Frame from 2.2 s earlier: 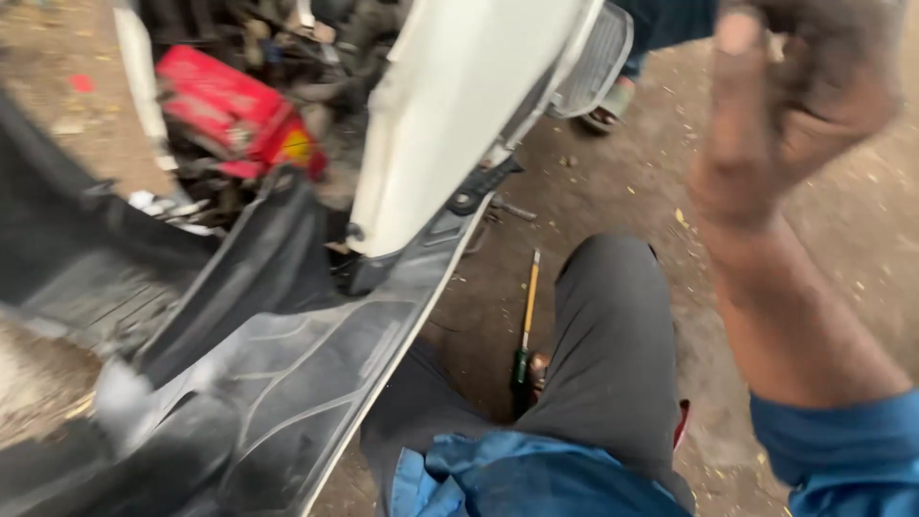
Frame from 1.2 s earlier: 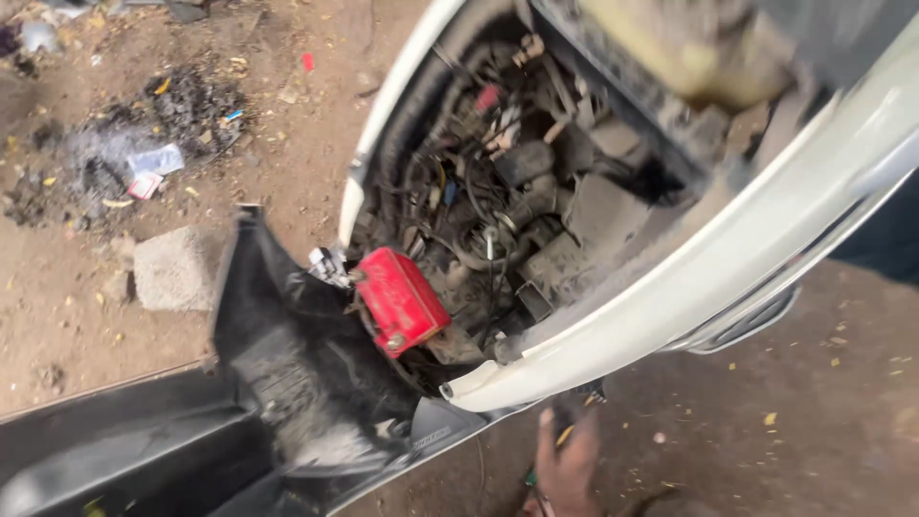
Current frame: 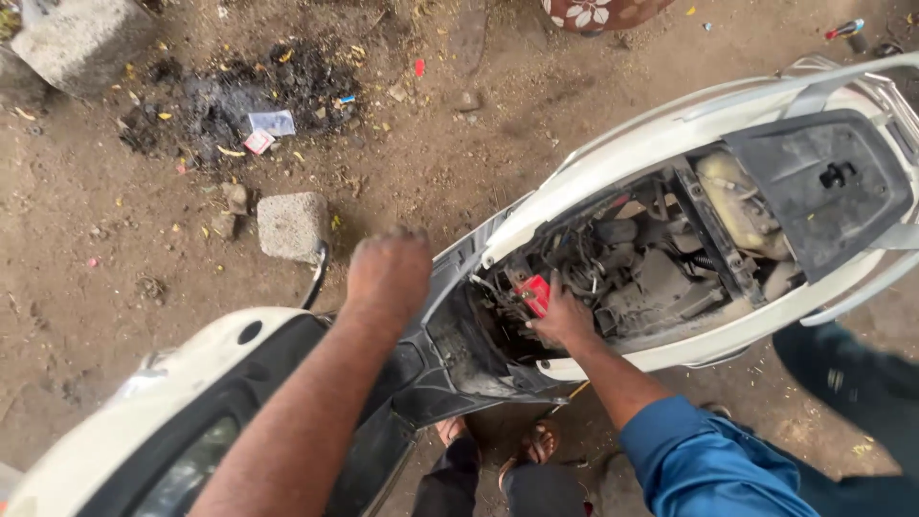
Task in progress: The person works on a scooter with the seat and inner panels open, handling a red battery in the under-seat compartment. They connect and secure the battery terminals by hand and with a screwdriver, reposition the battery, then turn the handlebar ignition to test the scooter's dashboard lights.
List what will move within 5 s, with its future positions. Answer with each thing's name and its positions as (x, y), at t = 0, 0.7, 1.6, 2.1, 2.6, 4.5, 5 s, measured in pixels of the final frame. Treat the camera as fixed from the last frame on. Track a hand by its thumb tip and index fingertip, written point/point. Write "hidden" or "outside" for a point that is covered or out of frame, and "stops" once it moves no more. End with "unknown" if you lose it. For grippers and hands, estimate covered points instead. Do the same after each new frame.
green-handled screwdriver: hidden hidden hidden hidden hidden outside (685, 294)
scooter handlebar with dashboard: (179, 452) (230, 375) (251, 376) (295, 411) hidden hidden (213, 390)
left hand: (412, 257)/(410, 247) (417, 270)/(402, 238) (391, 251)/(379, 236) (438, 376)/(416, 342) unknown
right hand: (529, 324)/(558, 269) (738, 290)/(800, 284) (849, 254)/(861, 269) (854, 245)/(872, 262) (811, 254)/(878, 240) outside (687, 304)/(708, 292)

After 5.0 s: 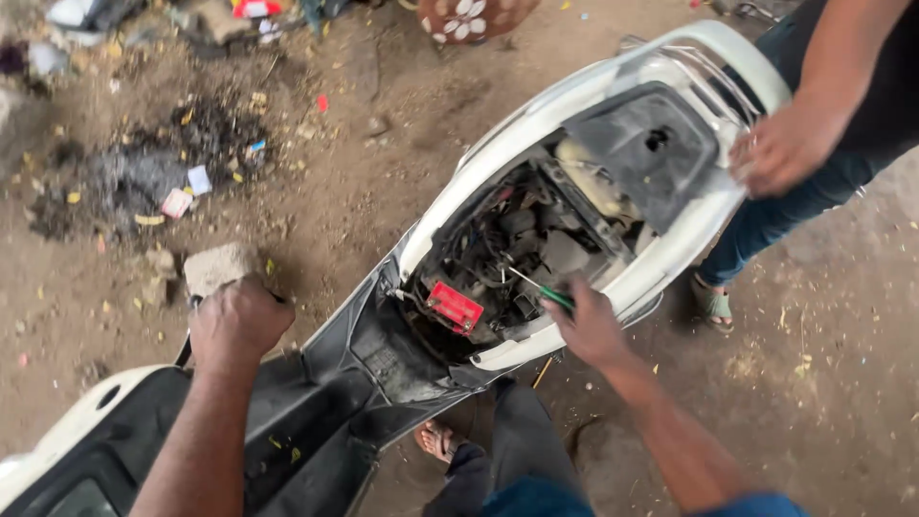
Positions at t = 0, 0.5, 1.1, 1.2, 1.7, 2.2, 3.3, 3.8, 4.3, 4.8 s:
green-handled screwdriver: (546, 292) (500, 257) (490, 270) (491, 271) (490, 264) (486, 261) (489, 263) (485, 259) (480, 253) (478, 250)
scooter handlebar with dashboard: (86, 474) (146, 446) (190, 408) (191, 408) (192, 410) (193, 405) (192, 407) (193, 406) (190, 412) (188, 419)
left hand: (279, 301)/(259, 292) (273, 340)/(241, 343) (285, 341)/(251, 356) (287, 342)/(252, 352) (289, 338)/(257, 343) (296, 328)/(259, 335) (292, 325)/(265, 337) (289, 326)/(266, 330) (265, 330)/(269, 335) (274, 328)/(270, 334)
right hand: (548, 300)/(564, 286) (493, 262)/(496, 254) (489, 278)/(485, 263) (489, 278)/(485, 262) (488, 270)/(484, 255) (483, 267)/(481, 257) (482, 272)/(483, 258) (478, 269)/(481, 255) (474, 264)/(477, 251) (473, 262)/(475, 248)

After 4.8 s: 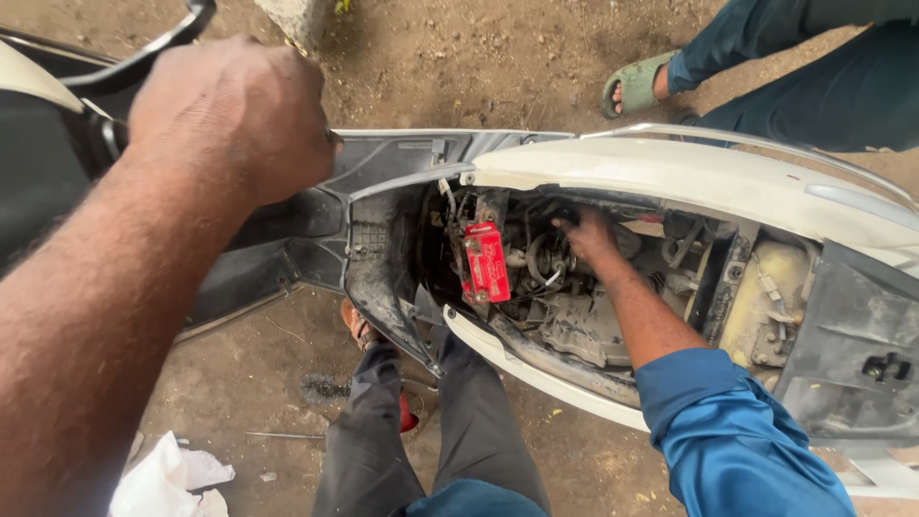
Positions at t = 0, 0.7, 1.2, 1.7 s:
green-handled screwdriver: (567, 215) (570, 219) (603, 293) (236, 302)
scooter handlebar with dashboard: (50, 151) (52, 146) outside outside
left hand: (298, 127)/(286, 126) (297, 113)/(281, 126) (317, 207)/(288, 91) outside
right hand: (552, 222)/(565, 209) (563, 226)/(573, 214) (611, 270)/(612, 269) (227, 328)/(169, 235)

